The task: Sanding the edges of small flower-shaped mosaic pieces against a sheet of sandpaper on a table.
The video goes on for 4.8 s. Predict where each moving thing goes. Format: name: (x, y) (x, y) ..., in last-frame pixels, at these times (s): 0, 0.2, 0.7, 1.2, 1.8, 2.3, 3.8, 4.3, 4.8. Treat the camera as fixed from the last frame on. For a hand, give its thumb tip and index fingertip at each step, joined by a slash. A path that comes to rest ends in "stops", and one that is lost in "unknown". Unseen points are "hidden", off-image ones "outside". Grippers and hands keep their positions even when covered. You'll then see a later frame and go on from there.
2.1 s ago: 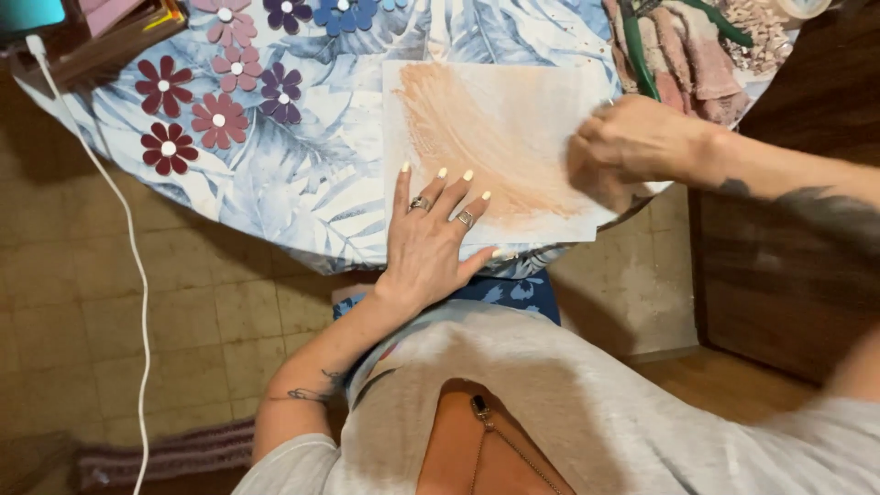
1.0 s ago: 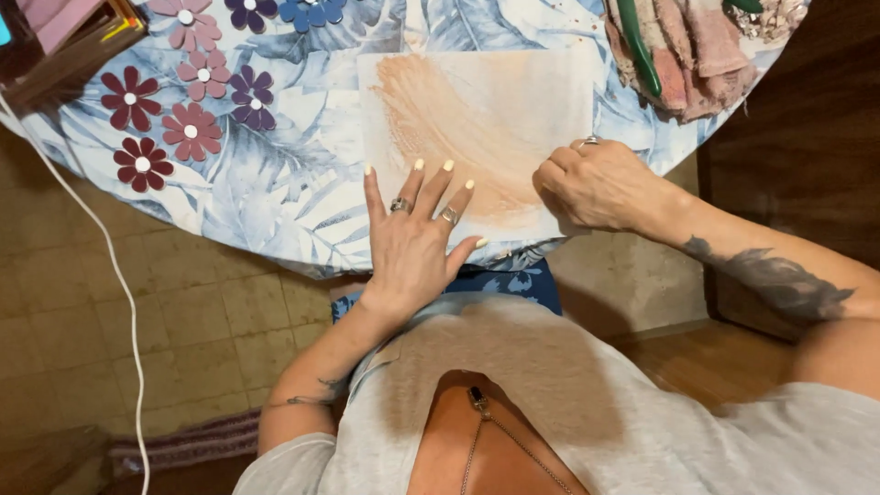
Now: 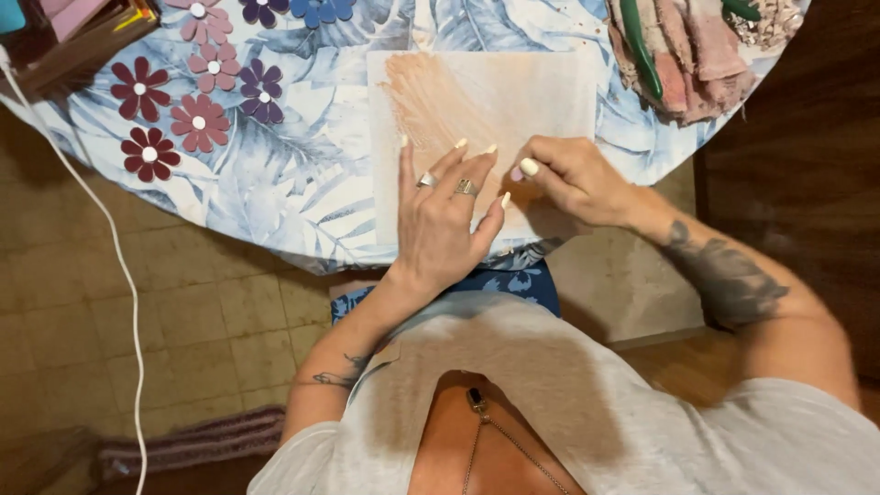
small mauve petal-shaped tile: (517, 173) (510, 173) (509, 179) hidden hidden hidden hidden hidden (496, 173)
left hand: (505, 200)/(496, 157) (502, 195)/(507, 163) (505, 194)/(506, 173) (487, 242)/(479, 192) (491, 252)/(480, 194) (490, 257)/(481, 196) (487, 246)/(477, 196) (490, 240)/(477, 194) (498, 191)/(502, 154)
right hand: (521, 164)/(520, 177) (514, 167)/(514, 182) (511, 174)/(515, 190) (456, 113)/(444, 123) (494, 154)/(503, 145) (578, 195)/(579, 195) (450, 87)/(456, 106) (596, 165)/(602, 169) (499, 166)/(491, 181)

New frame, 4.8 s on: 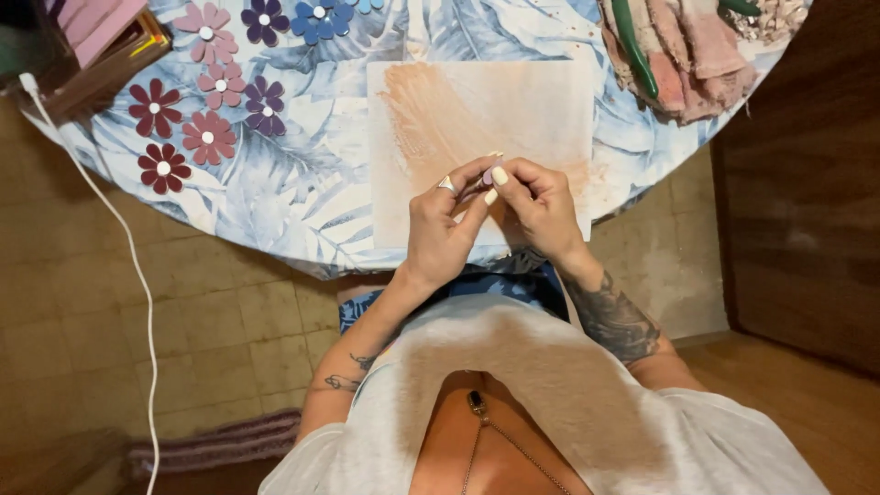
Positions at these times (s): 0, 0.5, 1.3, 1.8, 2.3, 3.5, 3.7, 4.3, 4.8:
small mauve petal-shaped tile: (488, 176) (490, 177) hidden hidden (478, 161) (465, 179) (473, 181) (479, 182) (471, 183)
left hand: (491, 194)/(493, 158) (488, 188)/(494, 161) (478, 234)/(474, 196) (485, 240)/(472, 200) (484, 182)/(469, 156) (444, 168)/(471, 177) (455, 186)/(470, 174) (466, 197)/(468, 179) (467, 201)/(458, 183)
right hand: (492, 170)/(485, 184) (496, 175)/(488, 197) (530, 190)/(541, 186) (492, 161)/(497, 157) (492, 162)/(480, 172) (471, 186)/(458, 189) (484, 181)/(469, 184) (493, 169)/(481, 184) (471, 176)/(473, 186)

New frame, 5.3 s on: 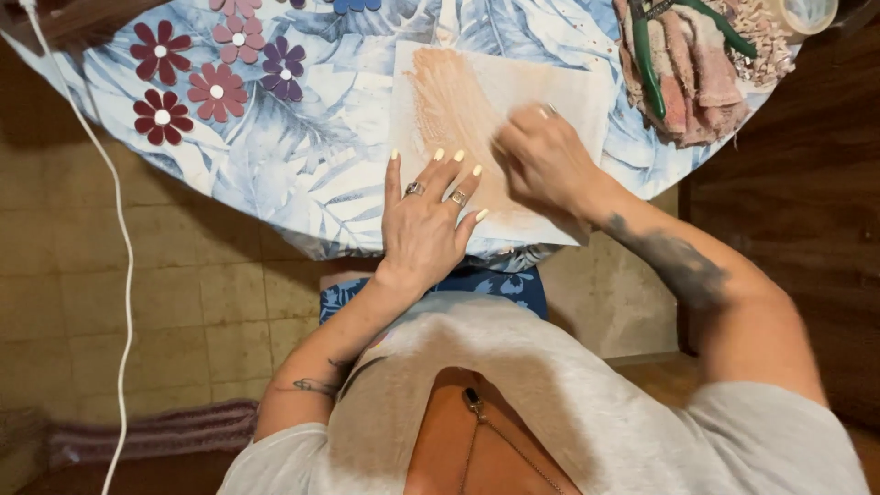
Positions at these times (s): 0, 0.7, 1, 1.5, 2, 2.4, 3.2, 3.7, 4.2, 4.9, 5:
left hand: (484, 208)/(478, 173) (490, 219)/(481, 177) (492, 209)/(488, 159) (505, 185)/(520, 147) (499, 186)/(500, 146) (480, 201)/(483, 163) (517, 184)/(535, 155) (516, 188)/(525, 168) (498, 195)/(489, 167) (498, 228)/(483, 181) (499, 228)/(486, 181)
right hand: (495, 148)/(511, 150) (521, 182)/(535, 176) (551, 175)/(552, 173) (518, 163)/(523, 181) (531, 164)/(543, 168) (469, 106)/(488, 115) (532, 173)/(535, 186) (525, 179)/(530, 189) (514, 149)/(518, 152) (538, 140)/(549, 138) (488, 124)/(497, 127)

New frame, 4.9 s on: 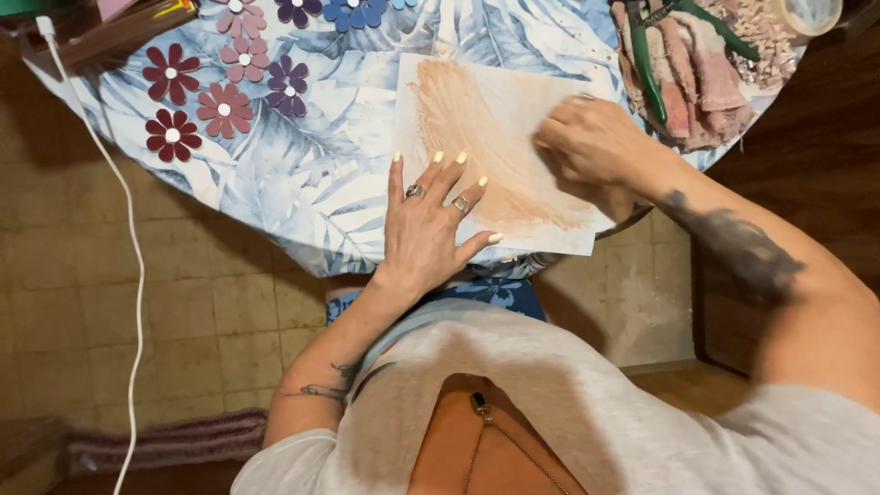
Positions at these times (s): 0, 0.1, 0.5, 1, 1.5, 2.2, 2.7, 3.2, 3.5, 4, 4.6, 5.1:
small mauve petal-shaped tile: hidden hidden hidden (514, 160) (471, 149) (395, 116) hidden hidden hidden hidden hidden hidden
left hand: (497, 235)/(482, 188) (498, 235)/(484, 188) (499, 235)/(483, 186) (502, 187)/(497, 153) (458, 164)/(464, 153) (390, 132)/(386, 123) (241, 84)/(238, 72) (194, 18)/(191, 13) (181, 30)/(203, 13) (187, 31)/(205, 27) (202, 27)/(215, 36) (190, 24)/(205, 22)
right hand: (536, 145)/(548, 143) (486, 132)/(496, 133) (569, 153)/(577, 156) (520, 150)/(532, 169) (476, 141)/(490, 164) (394, 103)/(408, 128) (285, 87)/(281, 79) (270, 12)/(269, 18) (265, 1)/outside outside outside outside

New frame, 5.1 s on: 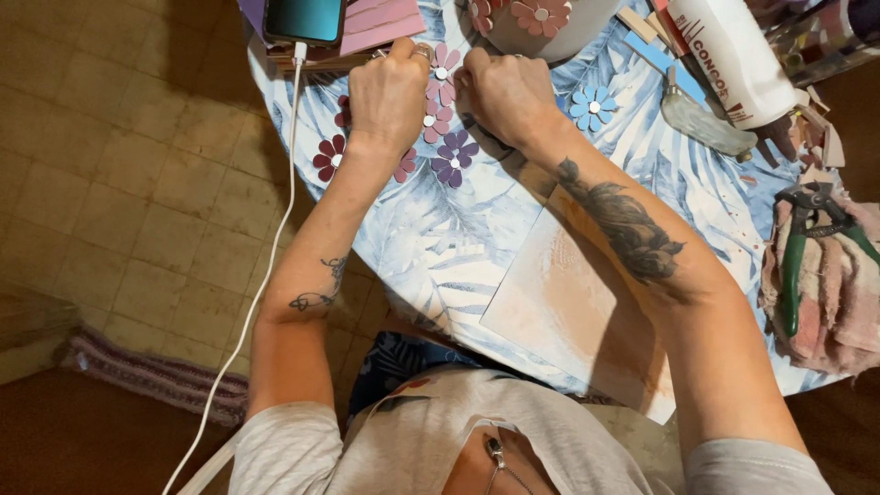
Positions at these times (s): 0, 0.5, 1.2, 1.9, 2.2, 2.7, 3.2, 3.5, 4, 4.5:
small mauve petal-shaped tile: hidden hidden hidden hidden (555, 153) (661, 261) (668, 324) (662, 332) hidden hidden
left hand: (401, 75)/(415, 78) (401, 75)/(410, 86) (406, 76)/(423, 57) (411, 70)/(435, 67) (534, 164)/(549, 119) (642, 267)/(639, 263) (666, 338)/(677, 320) (656, 343)/(664, 322) (607, 412)/(629, 371) (589, 416)/(622, 370)
right hand: (466, 75)/(481, 74) (469, 75)/(477, 72) (470, 80)/(473, 74) (476, 79)/(487, 77) (568, 159)/(575, 155) (696, 273)/(672, 264) (680, 313)/(671, 326) (668, 328)/(661, 337) (649, 358)/(662, 357) (608, 224)/(619, 235)

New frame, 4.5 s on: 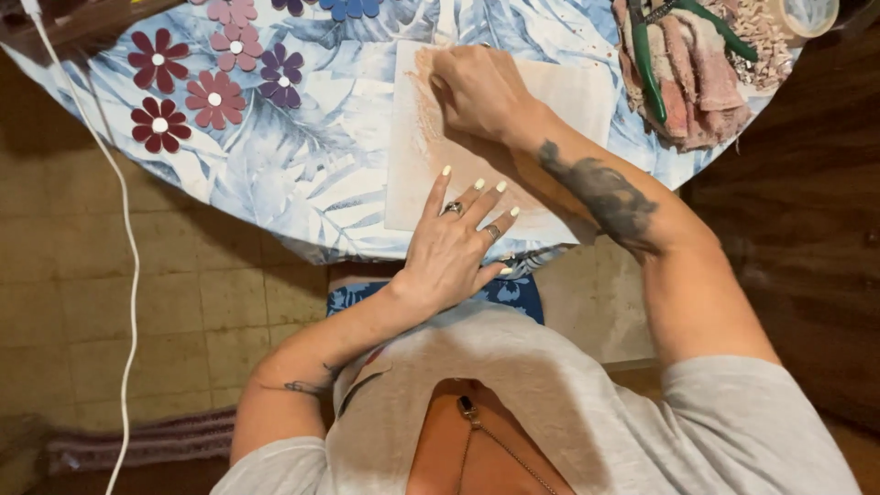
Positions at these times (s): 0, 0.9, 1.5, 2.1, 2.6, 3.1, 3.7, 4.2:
small mauve petal-shaped tile: hidden hidden hidden (516, 161) (500, 176) (497, 181) (518, 175) hidden
left hand: (502, 268)/(512, 213) (501, 266)/(513, 215) (508, 272)/(517, 213) (501, 251)/(498, 198) (497, 179)/(490, 172) (497, 186)/(503, 152) (496, 221)/(489, 172) (490, 254)/(486, 189)
right hand: (441, 77)/(456, 84) (555, 205)/(559, 207) (573, 204)/(581, 201) (522, 152)/(519, 169) (508, 157)/(507, 178) (496, 167)/(501, 178) (524, 185)/(533, 182) (424, 76)/(434, 78)

